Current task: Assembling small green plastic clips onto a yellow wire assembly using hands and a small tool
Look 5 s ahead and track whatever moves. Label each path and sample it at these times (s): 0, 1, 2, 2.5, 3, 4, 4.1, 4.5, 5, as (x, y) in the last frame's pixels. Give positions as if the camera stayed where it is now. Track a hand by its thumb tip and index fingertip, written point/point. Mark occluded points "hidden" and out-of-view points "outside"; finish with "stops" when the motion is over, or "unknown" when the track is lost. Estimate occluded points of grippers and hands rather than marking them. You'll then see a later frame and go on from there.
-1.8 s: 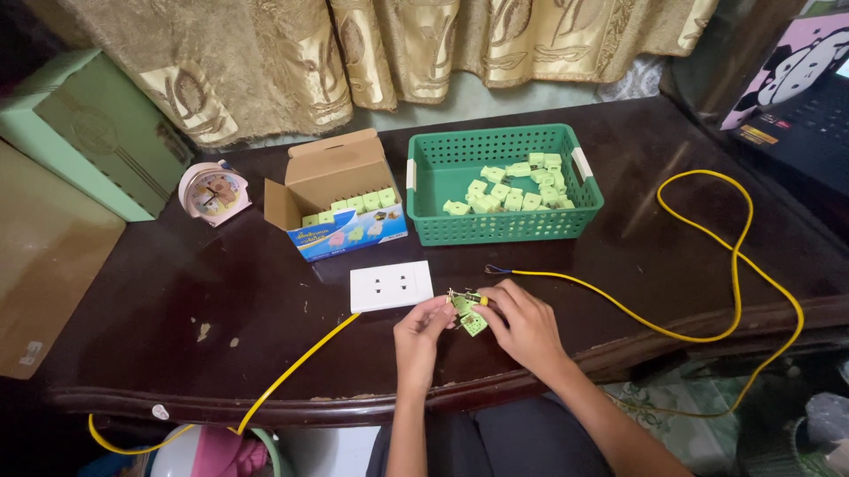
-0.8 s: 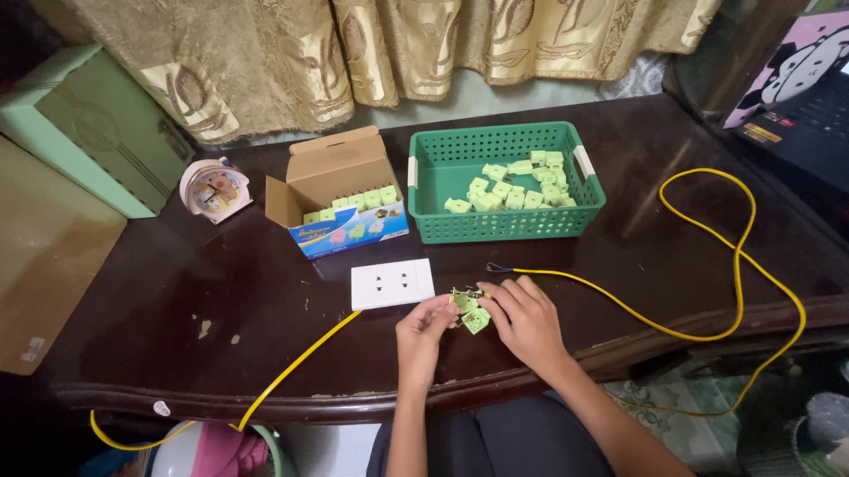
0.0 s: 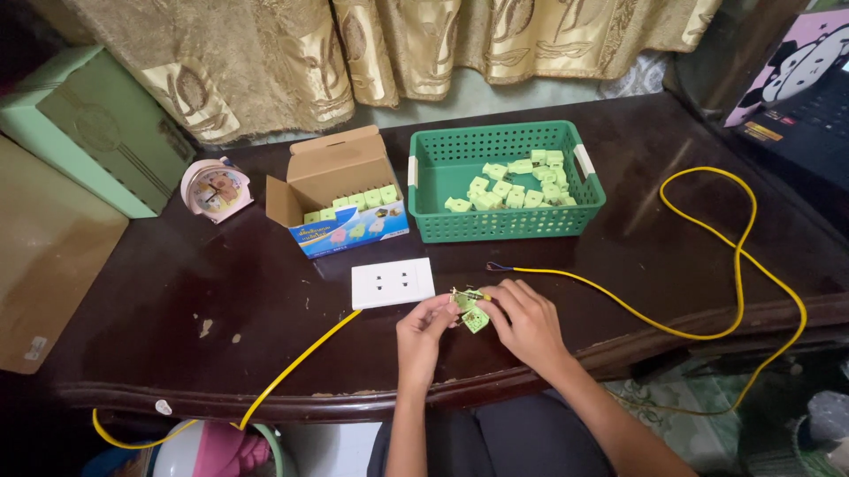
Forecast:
small screwdriver with maroon and yellow handle: (484, 298) (492, 308) (506, 283) (524, 296) stops
light green two-pin plug: (475, 319) (475, 319) (481, 316) (474, 319) (473, 321) (467, 320) (472, 318) (499, 299) (478, 300)
left hand: (454, 308)/(455, 298) (458, 312)/(460, 302) (455, 338)/(473, 321) (472, 333)/(468, 327) (468, 333)/(467, 309) (434, 313)/(435, 292) (443, 312)/(444, 293) (477, 306)/(470, 288) (468, 306)/(463, 314)
right hand: (479, 302)/(484, 296) (495, 297)/(492, 305) (497, 287)/(512, 284) (466, 297)/(461, 281) (473, 305)/(467, 293) (468, 333)/(468, 325) (471, 334)/(472, 319) (505, 315)/(504, 289) (484, 300)/(483, 286)

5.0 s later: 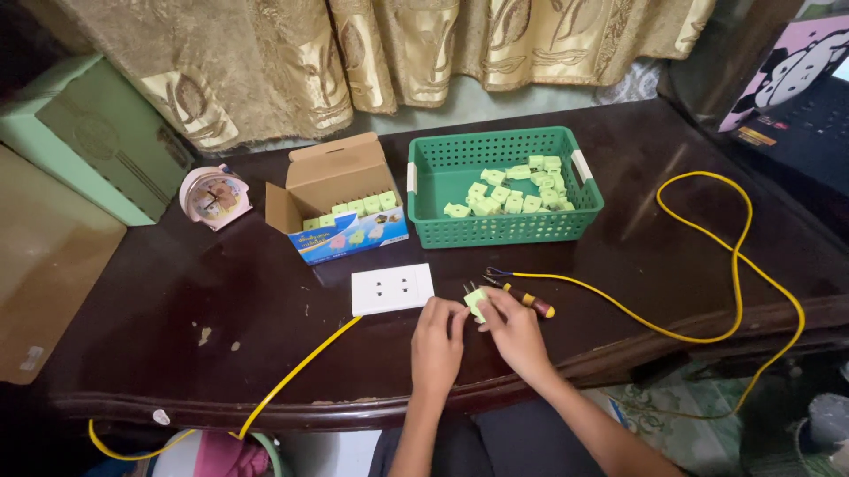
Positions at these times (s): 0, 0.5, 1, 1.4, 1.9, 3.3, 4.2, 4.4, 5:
small screwdriver with maroon and yellow handle: (523, 298) (523, 298) (523, 298) (523, 298) (523, 298) (523, 298) (502, 288) (507, 289) (461, 314)
light green two-pin plug: (476, 303) (498, 295) (466, 306) (471, 293) (437, 291) (442, 299) (431, 299) stops
left hand: (467, 310)/(462, 318) (474, 313)/(466, 316) (468, 307)/(460, 307) (469, 312)/(470, 293) (441, 307)/(438, 293) (441, 314)/(440, 298) (429, 312)/(436, 299) (424, 311)/(430, 296) (422, 310)/(425, 296)
right hand: (482, 304)/(480, 290) (503, 296)/(503, 282) (478, 306)/(469, 288) (482, 306)/(478, 295) (463, 321)/(456, 297) (443, 300)/(453, 301) (476, 294)/(486, 281) (509, 301)/(518, 287) (451, 324)/(468, 314)

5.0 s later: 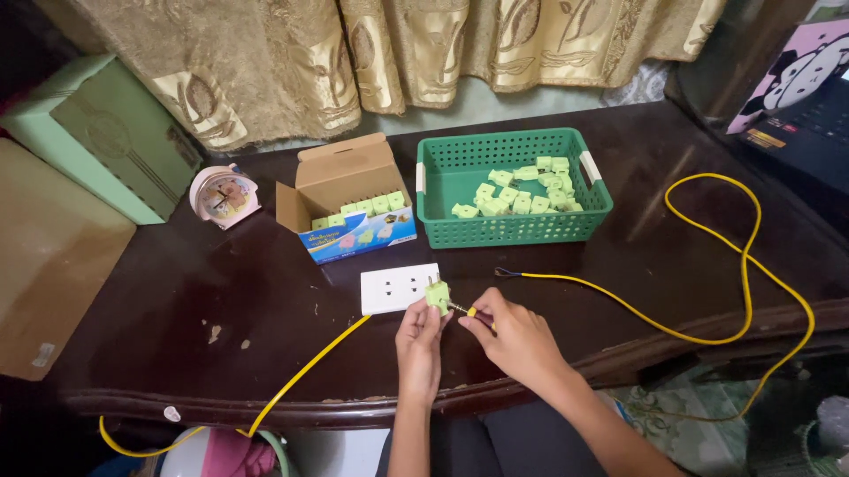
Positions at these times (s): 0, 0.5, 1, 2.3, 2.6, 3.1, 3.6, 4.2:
right hand: (464, 324)/(481, 314) (469, 309)/(478, 312) (466, 315)/(479, 315) (461, 330)/(471, 298) (466, 325)/(486, 321) (462, 323)/(473, 298) (471, 308)/(480, 313) (472, 309)/(487, 317)

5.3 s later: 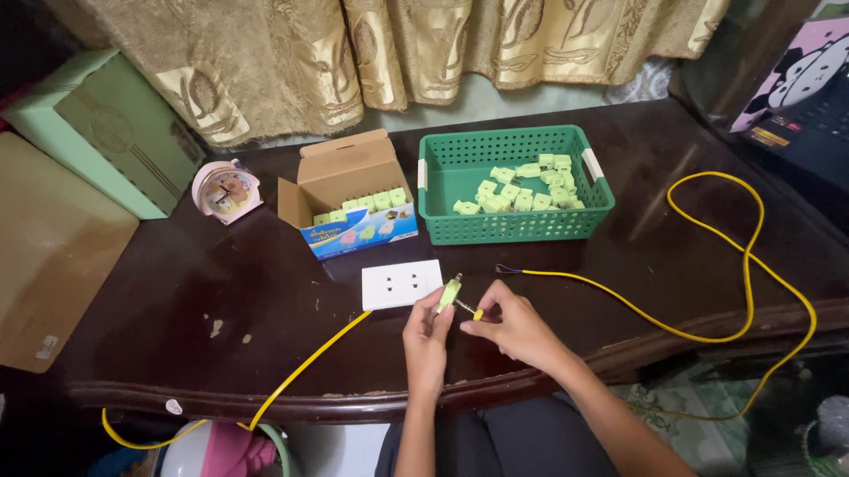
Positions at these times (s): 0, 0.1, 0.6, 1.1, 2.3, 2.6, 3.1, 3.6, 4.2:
small screwdriver with maroon and yellow handle: (479, 314) (479, 313) (478, 315) (476, 315) (484, 328) (475, 321) (480, 336) (506, 288) (513, 281)
light green two-pin plug: (450, 293) (448, 293) (448, 292) (449, 295) (451, 295) (451, 297) (447, 293) (416, 286) (338, 196)
left hand: (450, 308)/(447, 290) (450, 308)/(447, 291) (448, 308)/(444, 290) (448, 308)/(447, 291) (448, 309)/(449, 293) (446, 309)/(449, 292) (444, 309)/(446, 295) (413, 290)/(401, 269) (329, 194)/(333, 183)
right hand: (462, 328)/(484, 312) (464, 321)/(486, 318) (465, 309)/(471, 321) (473, 310)/(478, 326) (463, 319)/(481, 333) (466, 317)/(474, 338) (468, 310)/(467, 340) (496, 288)/(501, 304) (502, 280)/(506, 298)

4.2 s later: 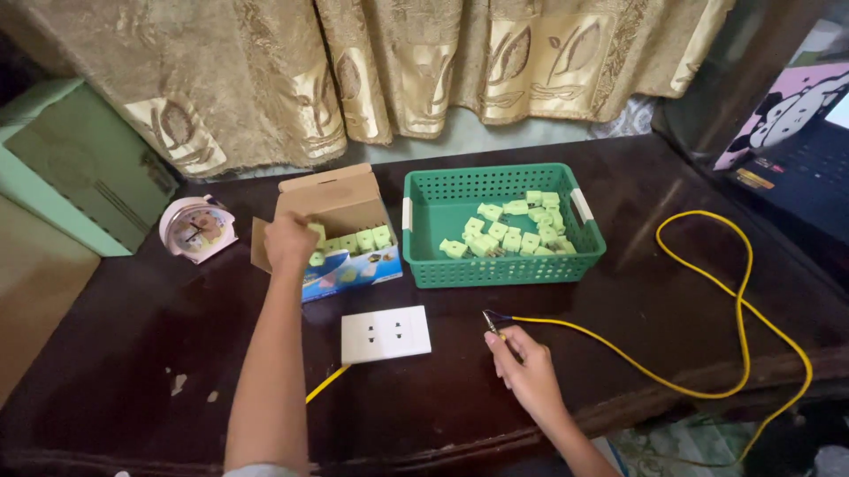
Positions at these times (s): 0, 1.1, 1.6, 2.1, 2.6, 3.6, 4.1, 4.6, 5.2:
small screwdriver with maroon and yellow handle: (501, 338) (504, 338) (505, 337) (504, 335) (508, 335) (509, 357) (493, 362) (471, 362) (469, 365)
light green two-pin plug: (454, 248) (454, 248) (454, 248) (462, 247) (464, 246) (472, 383) stops
left hand: (304, 233)/(309, 220) (299, 221)/(304, 223) (445, 222)/(447, 208) (452, 248)/(456, 242) (475, 266)/(471, 239) (479, 399)/(463, 369) (478, 399)/(464, 374) (473, 398)/(466, 376) (469, 396)/(463, 375)
right hand: (489, 337)/(494, 357) (492, 337)/(499, 361) (493, 336)/(499, 358) (493, 334)/(498, 355) (495, 333)/(501, 357) (510, 358)/(515, 339) (501, 350)/(503, 334) (475, 355)/(452, 326) (465, 351)/(467, 344)

